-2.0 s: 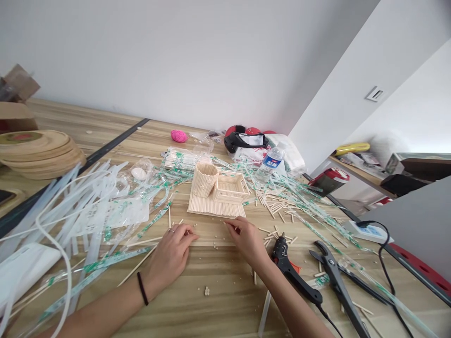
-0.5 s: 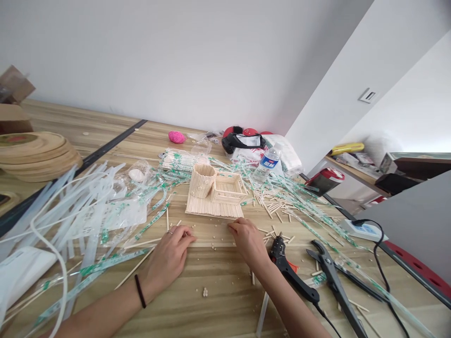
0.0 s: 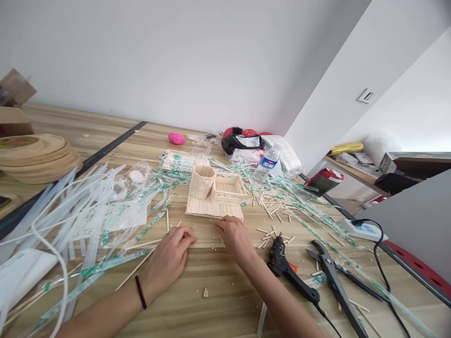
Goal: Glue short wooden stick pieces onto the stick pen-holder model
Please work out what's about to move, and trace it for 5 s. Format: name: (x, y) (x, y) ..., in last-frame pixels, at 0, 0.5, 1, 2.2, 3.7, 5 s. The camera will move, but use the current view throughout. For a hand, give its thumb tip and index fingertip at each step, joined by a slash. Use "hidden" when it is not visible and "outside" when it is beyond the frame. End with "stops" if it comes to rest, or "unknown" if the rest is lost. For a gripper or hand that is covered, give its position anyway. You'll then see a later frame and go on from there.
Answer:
left hand: (181, 245)/(197, 242) (181, 245)/(197, 243) (181, 246)/(197, 242) (189, 241)/(197, 240) (183, 243)/(196, 239) (211, 262)/(216, 263)
right hand: (218, 226)/(217, 230) (214, 224)/(216, 227) (211, 226)/(213, 225) (210, 248)/(200, 247) (209, 229)/(207, 235) (217, 261)/(219, 265)

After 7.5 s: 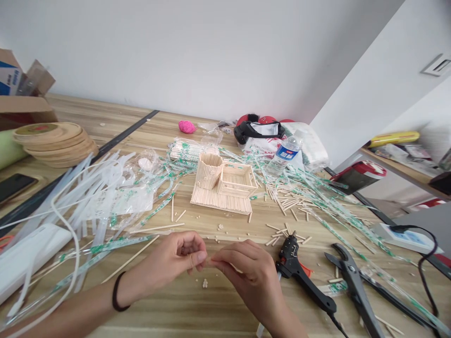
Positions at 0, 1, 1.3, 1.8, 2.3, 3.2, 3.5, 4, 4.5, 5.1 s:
left hand: (211, 251)/(205, 258) (177, 229)/(198, 223) (187, 232)/(201, 232) (194, 232)/(202, 230) (191, 235)/(201, 231) (201, 267)/(212, 264) (200, 262)/(210, 260) (194, 252)/(207, 250) (192, 248)/(206, 248) (195, 238)/(207, 233)
right hand: (215, 256)/(211, 260) (262, 225)/(280, 204) (221, 240)/(215, 236) (206, 246)/(201, 247) (216, 265)/(211, 271) (226, 276)/(209, 276) (230, 271)/(216, 274) (243, 259)/(230, 260) (243, 252)/(231, 249) (236, 247)/(231, 251)

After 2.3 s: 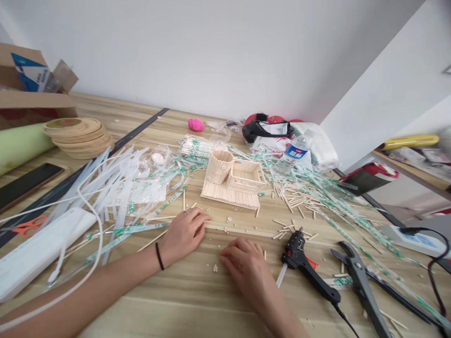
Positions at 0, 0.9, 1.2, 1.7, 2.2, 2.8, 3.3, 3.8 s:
left hand: (203, 224)/(212, 221) (212, 252)/(222, 251) (211, 248)/(221, 248) (205, 239)/(217, 239) (203, 235)/(217, 236) (207, 226)/(218, 222) (229, 257)/(255, 251) (215, 270)/(218, 263)
right hand: (225, 252)/(221, 257) (235, 262)/(219, 261) (239, 258)/(226, 260) (252, 248)/(239, 248) (251, 242)/(240, 238) (245, 236)/(240, 240) (244, 258)/(234, 262) unknown

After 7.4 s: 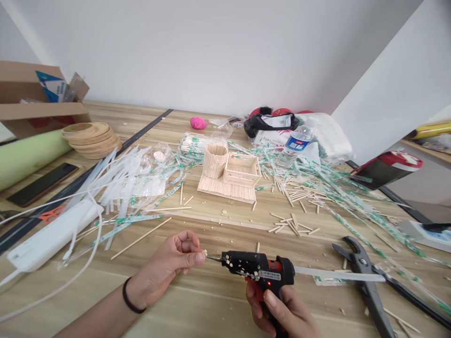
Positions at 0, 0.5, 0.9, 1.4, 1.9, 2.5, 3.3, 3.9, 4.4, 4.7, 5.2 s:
black hot glue gun: hidden hidden hidden (267, 277) (280, 274) (291, 252) (288, 249) stops
left hand: (209, 255)/(197, 248) (209, 256)/(196, 251) (209, 257)/(196, 251) (208, 254)/(196, 249) (206, 252)/(194, 246) (205, 250)/(194, 245) (207, 251)/(196, 249) (211, 258)/(198, 252) (211, 259)/(198, 253) (211, 264)/(198, 256) (211, 257)/(198, 252)

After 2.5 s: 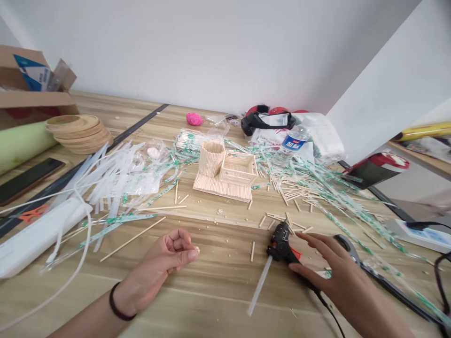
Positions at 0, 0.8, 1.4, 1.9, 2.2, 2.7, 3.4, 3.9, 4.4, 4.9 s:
small cluster of glued wooden stick bits: (197, 251) (199, 252) (203, 257) (203, 258) (204, 260) (204, 257) (205, 260) (206, 262) (204, 255) (204, 255)
left hand: (201, 251)/(189, 246) (202, 253)/(191, 251) (207, 259)/(193, 254) (207, 260)/(193, 255) (207, 266)/(193, 257) (206, 258)/(193, 253) (199, 260)/(194, 263) (201, 261)/(190, 268) (203, 254)/(184, 253) (205, 255)/(186, 251)
right hand: (290, 255)/(290, 236) (228, 244)/(222, 248) (207, 254)/(208, 260) (207, 256)/(208, 260) (206, 257)/(208, 261) (210, 252)/(207, 254) (213, 259)/(206, 262) (212, 259)/(207, 265) (212, 253)/(204, 249) (209, 254)/(203, 258)

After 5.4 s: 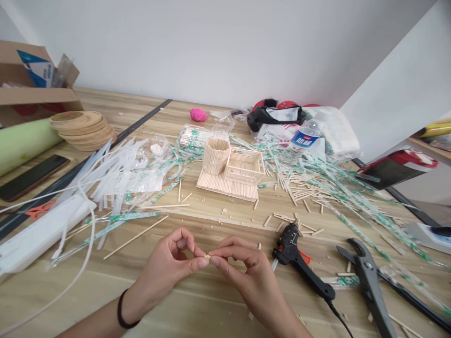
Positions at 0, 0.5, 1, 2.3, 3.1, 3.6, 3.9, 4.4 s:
small cluster of glued wooden stick bits: (208, 257) (203, 247) (200, 243) (209, 252) (208, 253) (208, 252) (209, 251) (207, 248)
left hand: (209, 258)/(191, 252) (205, 249)/(205, 242) (202, 243)/(199, 242) (210, 253)/(208, 257) (209, 251)/(206, 257) (209, 250)/(206, 256) (210, 250)/(208, 251) (208, 247)/(206, 250)
right hand: (212, 256)/(206, 260) (228, 237)/(221, 234) (242, 231)/(236, 231) (213, 255)/(211, 259) (210, 255)/(210, 263) (209, 255)/(209, 263) (211, 252)/(209, 259) (241, 251)/(236, 251)

